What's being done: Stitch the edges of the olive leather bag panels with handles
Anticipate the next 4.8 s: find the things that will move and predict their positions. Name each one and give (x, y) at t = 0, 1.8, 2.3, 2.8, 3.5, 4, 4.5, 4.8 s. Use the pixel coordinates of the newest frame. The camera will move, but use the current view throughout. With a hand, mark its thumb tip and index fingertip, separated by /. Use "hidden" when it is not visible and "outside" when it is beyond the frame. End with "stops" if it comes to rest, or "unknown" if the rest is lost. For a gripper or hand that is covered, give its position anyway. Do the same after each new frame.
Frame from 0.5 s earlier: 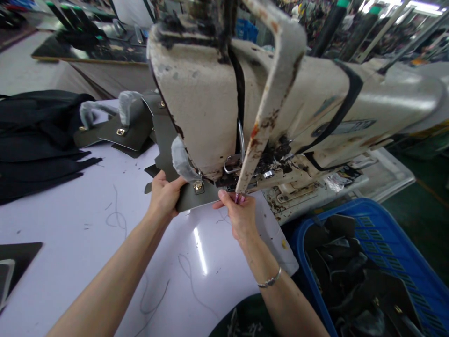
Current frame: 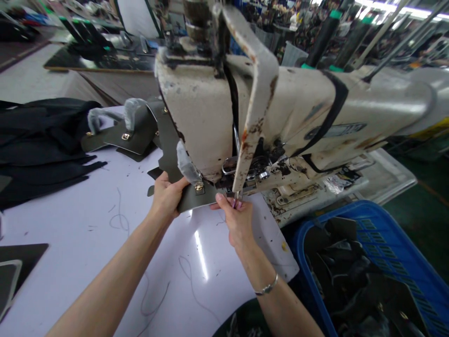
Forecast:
olive leather panel with wrapped handle: (182, 170) (136, 225) (145, 243) (167, 225) (172, 223) (172, 223) (172, 223) (190, 209)
pink thread snips: (237, 202) (239, 198) (239, 203) (238, 198) (203, 207) (199, 188) (196, 215) (252, 207)
olive leather panel with wrapped handle: (154, 173) (154, 173) (154, 173) (154, 173) (182, 164) (181, 166) (147, 84) (148, 97)
right hand: (217, 193)/(214, 207) (221, 191)/(224, 203) (225, 199)/(229, 212) (224, 192)/(231, 210) (206, 190)/(187, 196) (199, 183)/(191, 181) (191, 199)/(181, 208) (235, 201)/(234, 206)

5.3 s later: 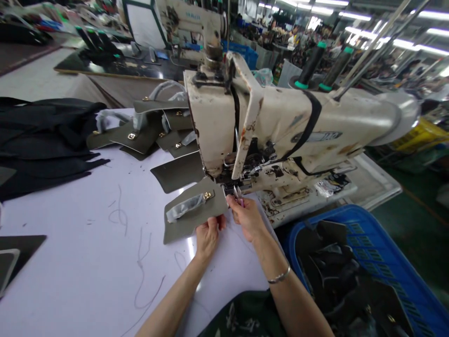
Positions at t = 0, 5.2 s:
olive leather panel with wrapped handle: (193, 211) (231, 224)
left hand: (213, 214)/(221, 229) (222, 195)/(226, 194)
right hand: (226, 196)/(235, 210) (220, 206)/(220, 207)

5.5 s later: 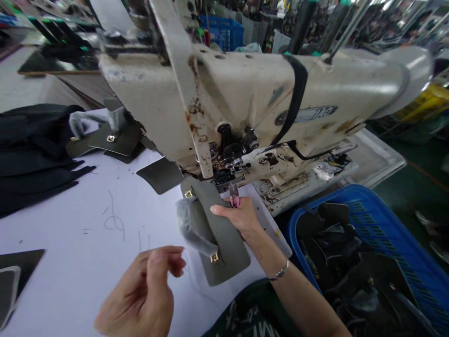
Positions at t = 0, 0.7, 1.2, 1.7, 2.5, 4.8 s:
olive leather panel with wrapped handle: (214, 229) (216, 228) (218, 230) (215, 220) (209, 209) (188, 203)
pink thread snips: (234, 197) (238, 202) (239, 192) (234, 186) (234, 184) hidden
left hand: (180, 241)/(185, 239) (211, 217)/(212, 213) (211, 211)/(216, 215) (208, 199)/(210, 198) (210, 184)/(206, 181) (203, 186)/(206, 182)
right hand: (210, 207)/(213, 207) (218, 204)/(220, 211) (219, 199)/(226, 208) (216, 188)/(224, 196) (215, 183)/(227, 195) unknown

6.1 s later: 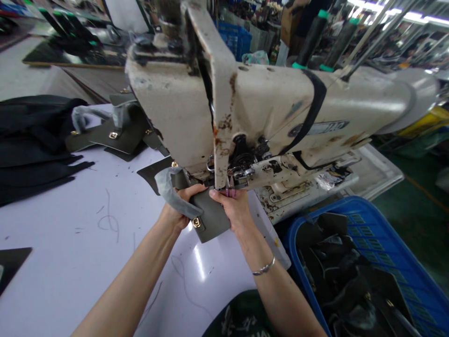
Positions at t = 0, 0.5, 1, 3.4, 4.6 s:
olive leather panel with wrapped handle: (200, 206) (202, 201) (203, 199) (181, 179) (186, 186)
pink thread snips: (230, 193) (238, 190) (238, 184) (228, 200) (223, 201)
left hand: (209, 185)/(203, 181) (212, 189)/(206, 187) (214, 188)/(205, 187) (187, 156)/(189, 155) (195, 161)/(196, 158)
right hand: (208, 191)/(213, 187) (221, 195)/(229, 204) (223, 192)/(232, 195) (205, 196)/(205, 200) (206, 192)/(203, 205)

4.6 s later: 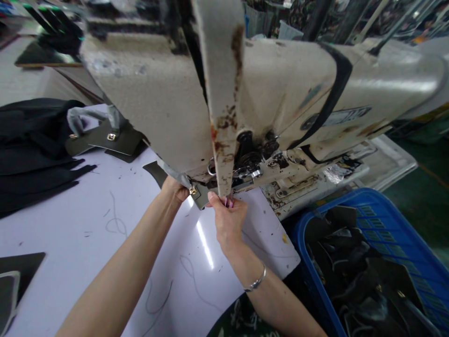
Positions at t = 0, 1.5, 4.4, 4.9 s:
olive leather panel with wrapped handle: (189, 187) (159, 222) hidden (159, 234)
left hand: (197, 160)/(198, 157) (194, 212)/(188, 212) unknown
right hand: (210, 193)/(208, 206) (224, 199)/(226, 215) unknown

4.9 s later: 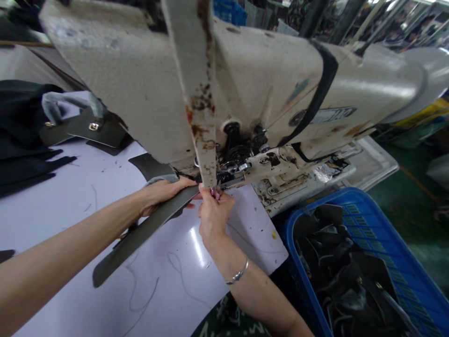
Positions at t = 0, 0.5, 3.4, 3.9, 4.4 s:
olive leather panel with wrapped handle: (144, 229) (211, 243) (176, 165) stops
pink thread snips: (216, 194) (229, 190) hidden (187, 250) (192, 223)
olive leather panel with wrapped handle: hidden hidden hidden (71, 298) (154, 254)
olive leather panel with wrapped handle: (6, 255) (6, 255) (6, 255) (81, 229) (70, 238)
right hand: (201, 182)/(198, 194) (207, 188)/(214, 200) unknown

